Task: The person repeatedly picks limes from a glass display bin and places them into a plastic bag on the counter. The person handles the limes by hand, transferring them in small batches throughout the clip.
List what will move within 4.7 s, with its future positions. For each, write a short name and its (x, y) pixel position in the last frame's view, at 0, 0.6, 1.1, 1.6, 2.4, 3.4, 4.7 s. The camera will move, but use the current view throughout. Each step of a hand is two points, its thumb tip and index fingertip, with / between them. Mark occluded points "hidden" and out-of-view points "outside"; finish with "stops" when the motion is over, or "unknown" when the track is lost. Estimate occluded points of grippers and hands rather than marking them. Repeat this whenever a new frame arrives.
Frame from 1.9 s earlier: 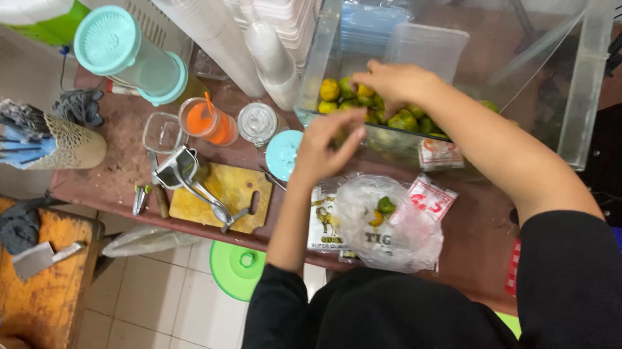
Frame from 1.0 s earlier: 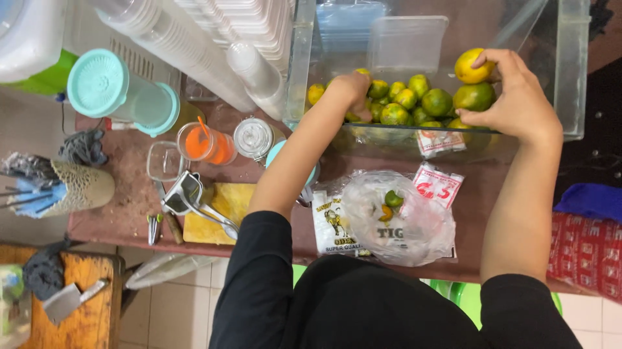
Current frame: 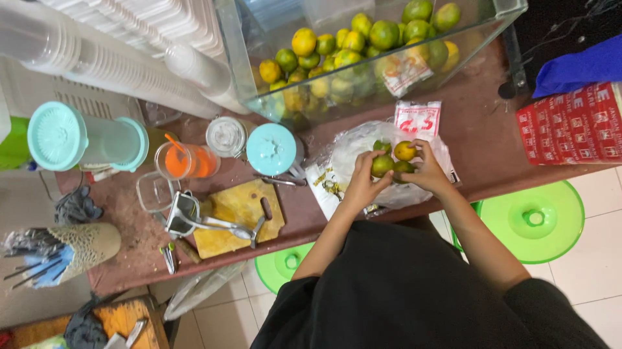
yellow and dark green lime pair: (404, 161) (405, 166) (405, 178) (404, 184) hidden (403, 169) (403, 169)
green lime: (382, 165) (387, 180) (422, 177) (412, 153) (381, 184) (395, 180) (395, 180)
left hand: (394, 173)/(383, 149) (398, 180)/(378, 168) (430, 185)/(407, 174) (420, 198)/(404, 190) (360, 187)/(359, 176) (313, 68)/(300, 37) (307, 19)/outside
right hand: (400, 172)/(411, 140) (417, 164)/(414, 140) (430, 172)/(411, 162) (414, 143)/(410, 147) (391, 192)/(372, 191) (368, 54)/(357, 35) (332, 96)/(335, 69)

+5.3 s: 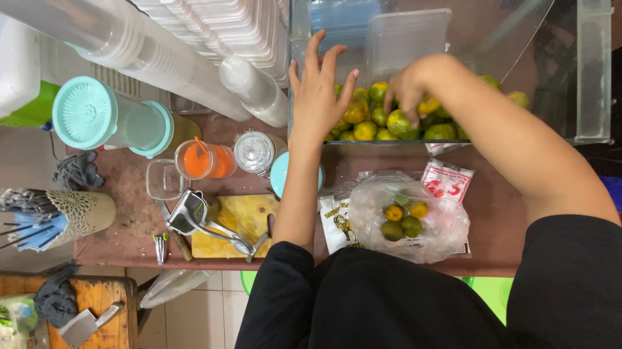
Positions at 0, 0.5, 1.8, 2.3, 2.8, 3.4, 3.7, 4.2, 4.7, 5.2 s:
green and orange-yellow lime pair: (413, 114) (411, 93) (394, 220) (418, 223) (395, 193) (415, 208) hidden hidden hidden hidden
left hand: (355, 74)/(341, 50) (356, 74)/(343, 49) (377, 233)/(364, 217) (387, 240)/(374, 225) (390, 222)/(382, 206) (373, 222)/(370, 191) (384, 227)/(380, 195) (377, 210)/(392, 193) (349, 66)/(320, 31) (351, 70)/(318, 36)
right hand: (419, 126)/(390, 115) (406, 113)/(380, 95) (375, 222)/(379, 201) (416, 218)/(405, 207) (387, 204)/(386, 184) (413, 215)/(417, 196) (426, 246)/(442, 224) (470, 206)/(473, 188) (374, 115)/(359, 100) (352, 106)/(344, 85)

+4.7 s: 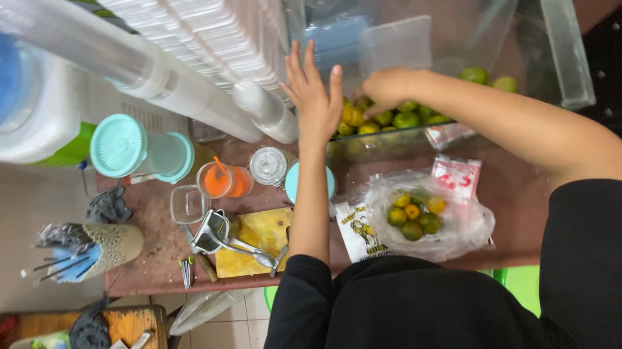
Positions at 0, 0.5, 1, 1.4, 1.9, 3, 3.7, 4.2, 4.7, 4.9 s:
translucent plastic bag: (426, 215) (426, 215) (426, 215) (426, 215) (426, 215) (426, 215) (410, 221) (418, 229) stops
pair of yellow limes: hidden hidden (372, 88) (588, 228) (502, 253) (424, 242) (426, 228) (435, 243) stops
left hand: (339, 71)/(310, 43) (341, 72)/(308, 47) (340, 82)/(317, 59) (350, 105)/(342, 87) (519, 282)/(534, 229) (434, 245)/(410, 226) (424, 240)/(429, 220) (355, 148)/(349, 127) (347, 97)/(343, 67) (342, 92)/(339, 65)
right hand: (370, 117)/(355, 106) (349, 112)/(340, 95) (369, 105)/(358, 72) outside/(573, 191) (518, 234)/(491, 238) (424, 238)/(419, 217) (449, 235)/(445, 219) (428, 210)/(421, 192) (383, 127)/(367, 119) (379, 145)/(350, 143)

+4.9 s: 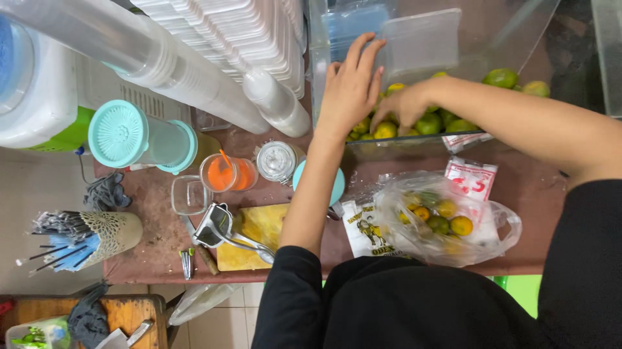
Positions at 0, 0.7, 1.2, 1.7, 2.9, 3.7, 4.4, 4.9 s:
translucent plastic bag: (439, 219) (439, 219) (439, 219) (439, 219) (439, 219) (417, 205) (414, 211) (420, 211)
yellow and light green lime pair: hidden hidden (497, 162) (498, 227) (460, 212) (436, 209) (440, 212) (442, 209)
left hand: (378, 72)/(379, 41) (369, 77)/(372, 56) (426, 127)/(425, 111) (465, 201)/(473, 193) (413, 220)/(388, 216) (394, 212)/(397, 193) (414, 250)/(416, 225) (406, 243)/(411, 231)
right hand: (407, 132)/(374, 129) (406, 148)/(383, 149) (529, 199)/(502, 177) (527, 242)/(500, 224) (448, 213)/(442, 195) (430, 207)/(437, 191) (436, 206)/(451, 192) (442, 222)/(444, 189)

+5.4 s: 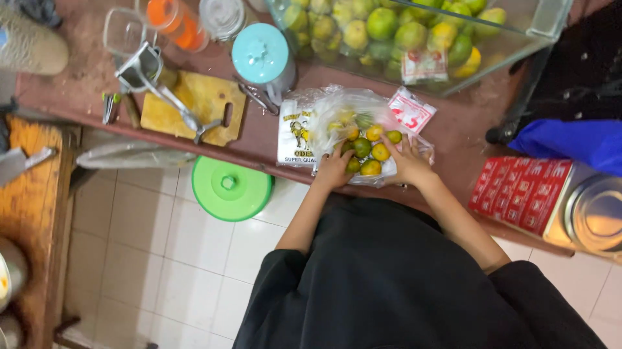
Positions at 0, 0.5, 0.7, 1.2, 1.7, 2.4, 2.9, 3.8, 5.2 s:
translucent plastic bag: (364, 136) (378, 148) (378, 148) (378, 148) (378, 148) (378, 148) (378, 148) (378, 148) (364, 135)
oval green lime: hidden hidden hidden hidden outside outside outside (362, 138) (326, 114)
yellow-green lime: hidden hidden hidden hidden hidden (406, 9) (397, 10) (444, 121) (338, 136)
left hand: (353, 176)/(354, 152) (356, 142)/(348, 118) (341, 111)/(332, 80) outside outside outside outside (347, 120)/(361, 109) (305, 121)/(317, 95)
right hand: (382, 184)/(382, 135) (433, 122)/(412, 92) (456, 9)/outside (437, 33)/(420, 33) outside (395, 5)/outside (393, 11)/(380, 0) (430, 138)/(446, 115) (329, 109)/(349, 105)

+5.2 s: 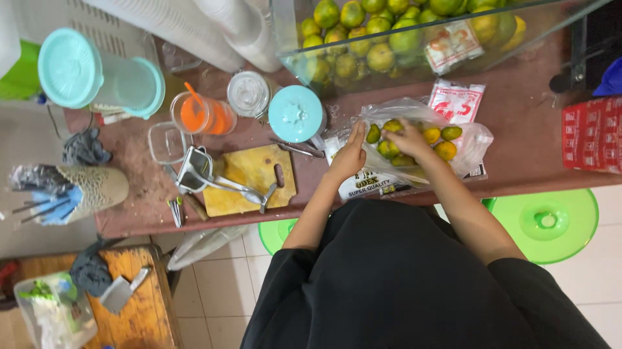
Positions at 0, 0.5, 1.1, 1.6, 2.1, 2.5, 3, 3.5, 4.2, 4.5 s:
yellow-green lime: (389, 148) (372, 152) (372, 148) (372, 148) (372, 148) hidden hidden hidden hidden hidden
left hand: (360, 151)/(363, 122) (366, 155)/(361, 126) (376, 124)/(357, 108) (450, 35)/(443, 6) outside outside outside outside outside outside
right hand: (379, 131)/(393, 117) (374, 156)/(366, 140) (460, 104)/(446, 93) (486, 3)/outside (496, 15)/(469, 18) outside (380, 30)/(388, 18) (367, 37)/(356, 21) outside outside

